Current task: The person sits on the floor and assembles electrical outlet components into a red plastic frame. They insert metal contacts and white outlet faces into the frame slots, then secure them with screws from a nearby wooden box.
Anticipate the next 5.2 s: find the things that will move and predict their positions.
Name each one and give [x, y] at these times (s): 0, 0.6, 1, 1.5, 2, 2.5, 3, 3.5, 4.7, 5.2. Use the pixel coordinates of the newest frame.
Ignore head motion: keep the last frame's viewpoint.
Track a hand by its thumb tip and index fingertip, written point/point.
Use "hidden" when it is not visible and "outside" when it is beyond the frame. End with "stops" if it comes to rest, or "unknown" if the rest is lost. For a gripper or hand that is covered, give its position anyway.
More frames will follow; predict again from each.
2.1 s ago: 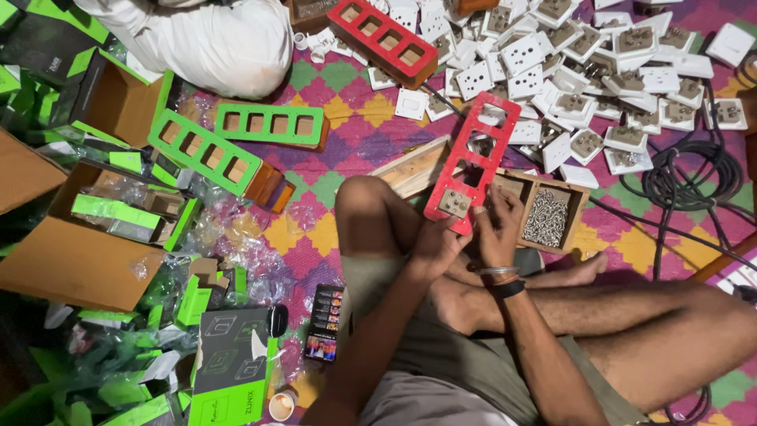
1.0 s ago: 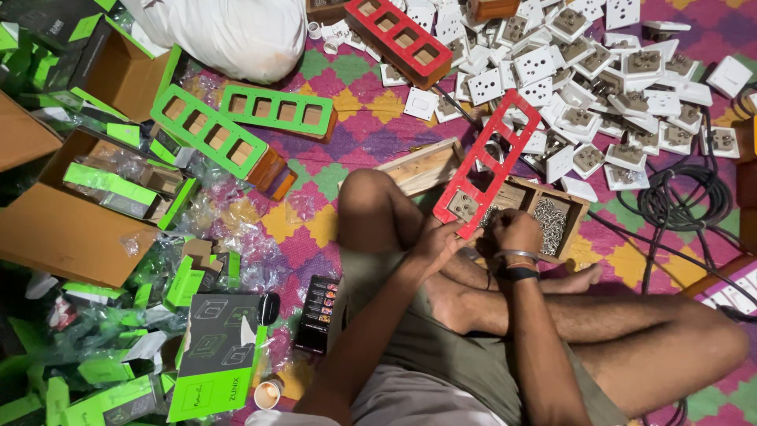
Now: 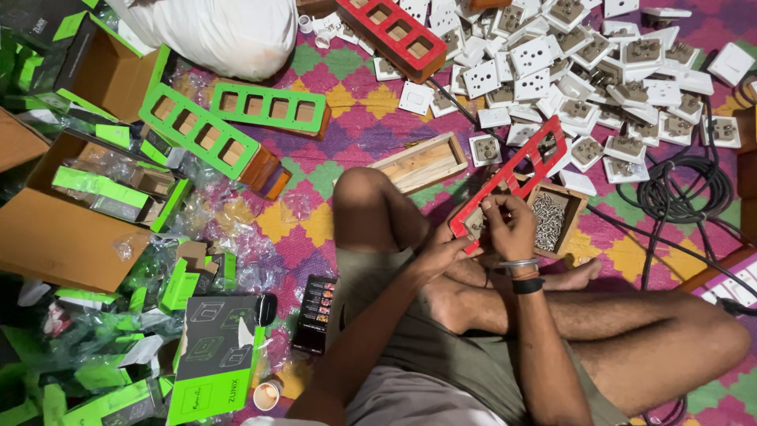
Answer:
right hand: [487, 200]/[489, 200] [491, 201]/[500, 194] [499, 197]/[507, 204] [486, 206]/[491, 211] stops

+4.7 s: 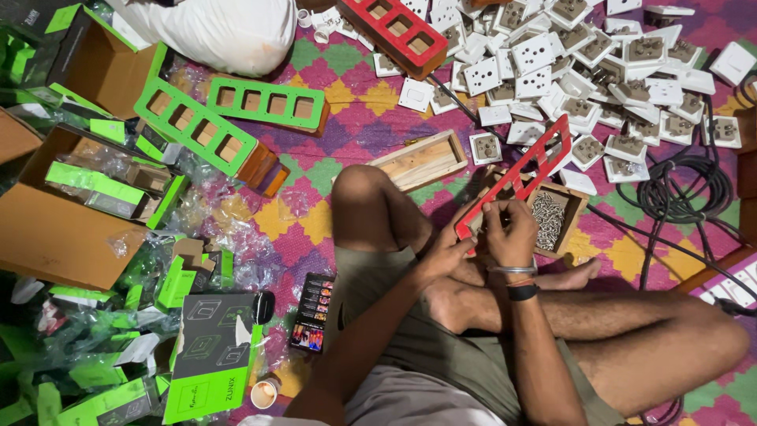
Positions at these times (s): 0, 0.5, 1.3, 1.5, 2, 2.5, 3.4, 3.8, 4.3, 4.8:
red four-slot frame: [513, 183] [513, 185] [513, 186] [513, 186] [519, 187] [445, 145] [467, 141] [484, 151] [486, 133] [473, 135]
white socket module: [475, 224] [479, 223] [477, 224] [474, 226] [479, 230] [431, 190] [453, 192] [463, 195] stops
left hand: [476, 242]/[476, 203] [475, 243]/[474, 203] [474, 242]/[474, 203] [474, 244]/[475, 204] [478, 244]/[479, 207] [431, 207]/[440, 197] [458, 212]/[449, 194] [458, 214]/[452, 201] [460, 217]/[449, 205] [464, 212]/[450, 203]
right hand: [489, 205]/[494, 209] [494, 206]/[493, 205] [490, 206]/[492, 205] [486, 210]/[493, 209] [492, 207]/[504, 204] [504, 221]/[507, 220] [475, 214]/[474, 210] [483, 212]/[484, 206] [484, 213]/[482, 210] [513, 208]/[513, 206]

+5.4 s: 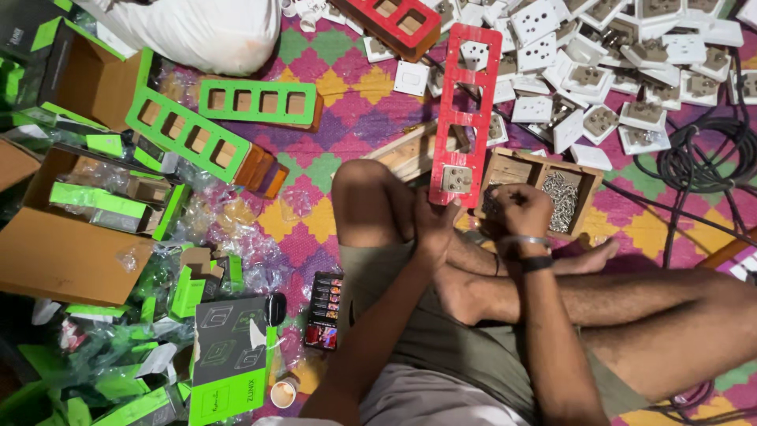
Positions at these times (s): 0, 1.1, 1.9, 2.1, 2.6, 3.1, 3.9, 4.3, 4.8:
red four-slot frame: [465, 116] [455, 122] [449, 131] [473, 126] [495, 138] [518, 168] [535, 199] [534, 193] [540, 199]
white socket module: [457, 179] [455, 179] [449, 183] [458, 184] [467, 192] [475, 203] [483, 222] [483, 216] [483, 208]
left hand: [458, 200]/[443, 189] [458, 200]/[443, 189] [454, 201]/[441, 189] [458, 202]/[449, 192] [458, 211]/[451, 193] [458, 216]/[457, 197] [474, 228]/[472, 208] [470, 227]/[471, 209] [480, 228]/[474, 207]
right hand: [498, 189]/[501, 188] [473, 195]/[477, 191] [488, 209]/[479, 208] [493, 218]/[505, 213] [480, 219]/[486, 214] [503, 206]/[505, 201] [479, 212]/[483, 205] [474, 213]/[480, 209] [487, 203]/[501, 194]

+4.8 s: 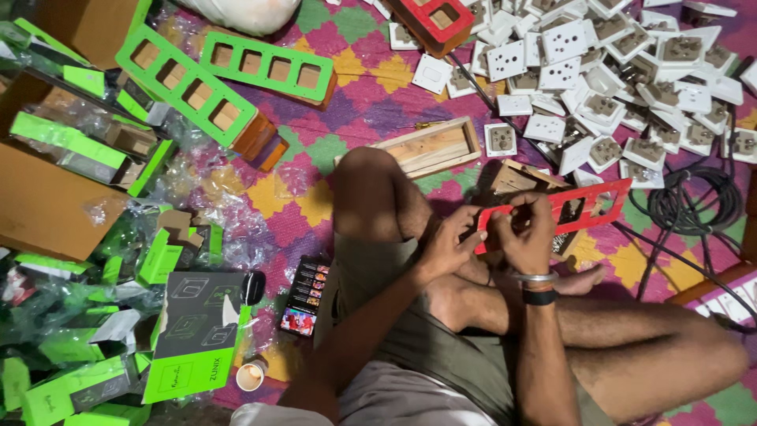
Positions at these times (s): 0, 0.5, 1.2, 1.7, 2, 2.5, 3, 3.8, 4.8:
red four-slot frame: [554, 213] [562, 189] [442, 61] [484, 73] [506, 103] [540, 157] [556, 170] [576, 156] [565, 146]
white socket module: [496, 214] [500, 205] [421, 129] [439, 138] [443, 145] [475, 172] [491, 181] hidden hidden
white switch module: hidden hidden hidden hidden [566, 138] [577, 182] [518, 174] [528, 163] [529, 156]
left hand: [486, 233]/[483, 211] [467, 225]/[485, 218] [448, 138]/[412, 103] [458, 151]/[432, 108] [457, 157]/[437, 106] [482, 190]/[479, 132] [497, 194]/[499, 141] [522, 187]/[511, 131] [520, 173]/[514, 122]
right hand: [499, 209]/[515, 202] [572, 197]/[563, 210] [569, 151]/[584, 130] [536, 175]/[555, 146] [576, 138]/[584, 136] [594, 195]/[617, 168] [520, 185]/[540, 184] [589, 182]/[573, 191] [559, 188]/[557, 197]

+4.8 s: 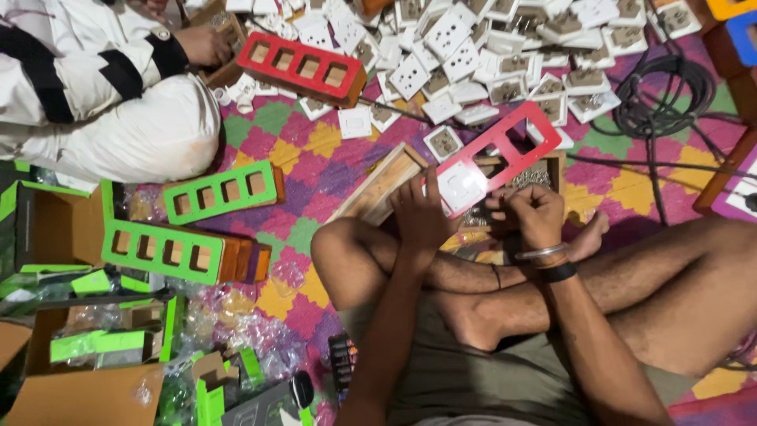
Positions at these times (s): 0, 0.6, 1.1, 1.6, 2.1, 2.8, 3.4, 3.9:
red four-slot frame: [488, 163] [489, 166] [498, 160] [498, 157] [490, 160] [472, 155] [474, 177] [482, 170]
white switch module: [461, 186] [462, 186] [464, 181] [468, 179] [463, 181] [447, 175] [449, 197] [461, 187]
left hand: [463, 203]/[430, 165] [464, 204]/[434, 165] [467, 203]/[440, 161] [477, 203]/[440, 161] [476, 206]/[436, 163] [456, 200]/[417, 159] [447, 216]/[421, 179] [450, 216]/[434, 170]
right hand: [509, 196]/[511, 206] [498, 195]/[493, 193] [494, 189]/[491, 194] [491, 183]/[495, 179] [487, 180]/[489, 179] [525, 190]/[522, 186] [486, 213]/[481, 210] [461, 212]/[472, 216]

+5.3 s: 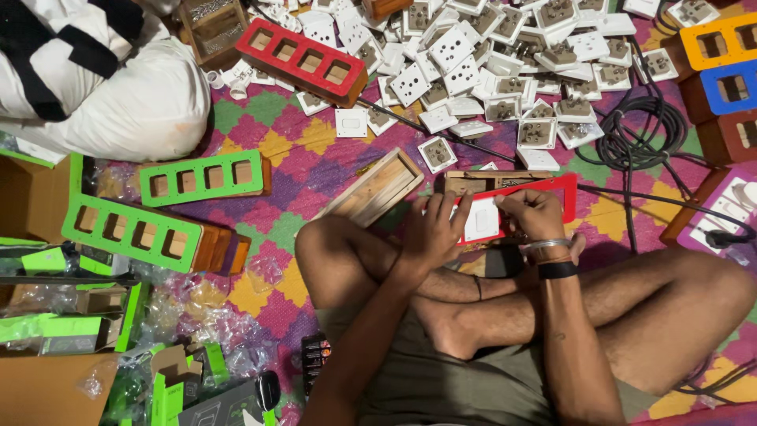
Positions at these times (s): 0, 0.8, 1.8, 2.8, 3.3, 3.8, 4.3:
red four-slot frame: [503, 212] [500, 208] [471, 161] [487, 214] [485, 215] [499, 184] [497, 191]
white switch module: [480, 219] [475, 218] [445, 179] [465, 219] [467, 224] [466, 205] [471, 213]
left hand: [464, 238]/[467, 193] [473, 243]/[457, 189] [448, 203]/[417, 162] [455, 242]/[451, 183] [463, 249]/[457, 187] [476, 235]/[445, 177] [473, 253]/[489, 211]
right hand: [499, 199]/[505, 210] [501, 201]/[498, 199] [510, 202]/[507, 198] [473, 207]/[470, 206] [467, 203]/[478, 199] [522, 185]/[522, 181] [519, 175]/[514, 170]

